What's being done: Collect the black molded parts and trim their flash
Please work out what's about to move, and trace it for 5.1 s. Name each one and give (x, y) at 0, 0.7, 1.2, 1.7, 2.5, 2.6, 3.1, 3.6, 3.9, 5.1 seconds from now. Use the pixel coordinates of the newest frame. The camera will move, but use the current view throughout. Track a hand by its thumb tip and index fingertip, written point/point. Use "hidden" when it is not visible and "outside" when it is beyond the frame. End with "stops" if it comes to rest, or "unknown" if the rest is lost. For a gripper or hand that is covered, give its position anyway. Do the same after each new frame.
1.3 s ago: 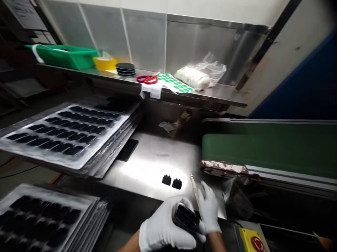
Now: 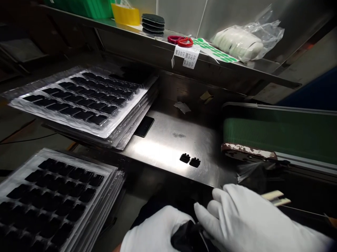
black molded housing: (189, 238) (189, 235) (185, 219) (181, 215) (163, 205) (175, 194) (238, 204) outside outside hidden
cream-handled trimming knife: (265, 199) (231, 221) hidden hidden (207, 166) (198, 158) stops
left hand: outside outside/(206, 239) outside/(208, 221) (211, 247)/(199, 220) (172, 231)/(174, 201) (186, 206)/(185, 193) (234, 183)/(238, 199) outside/(315, 248) outside (276, 218)/(279, 222)
right hand: (222, 214)/(204, 208) (232, 216)/(211, 188) unknown

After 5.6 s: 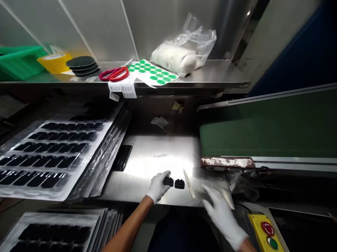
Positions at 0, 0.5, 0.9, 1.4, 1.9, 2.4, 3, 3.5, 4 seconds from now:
black molded housing: (168, 181) (162, 191) (167, 190) (158, 191) (130, 192) (128, 188) (130, 192) (130, 184) (127, 194)
black molded housing: (180, 184) (182, 190) (188, 181) (184, 184) (157, 187) (156, 189) (155, 190) (155, 184) (152, 193)
left hand: (170, 184)/(169, 173) (160, 193)/(160, 183) (177, 204)/(166, 176) (160, 206)/(161, 176) (115, 205)/(129, 170) (109, 197)/(123, 171) (113, 203)/(128, 172) (116, 185)/(128, 162) (122, 183)/(113, 166)
right hand: (206, 200)/(203, 186) (173, 189)/(175, 182) (185, 199)/(176, 172) (175, 200)/(165, 172) (130, 203)/(132, 174) unknown

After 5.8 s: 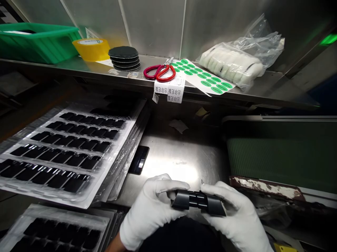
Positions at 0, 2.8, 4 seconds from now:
black molded housing: (212, 204) outside outside
right hand: (199, 212)/(200, 195) outside outside

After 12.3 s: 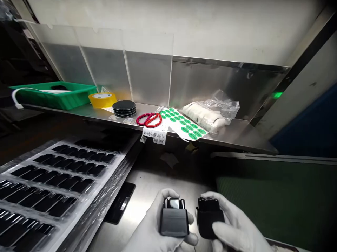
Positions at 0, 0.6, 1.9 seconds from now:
black molded housing: (210, 218) (193, 226) hidden
black molded housing: (174, 218) (165, 211) (141, 234)
left hand: (196, 233)/(177, 198) (177, 238)/(170, 202) outside/(160, 222)
right hand: (206, 221)/(199, 200) (186, 250)/(190, 204) unknown

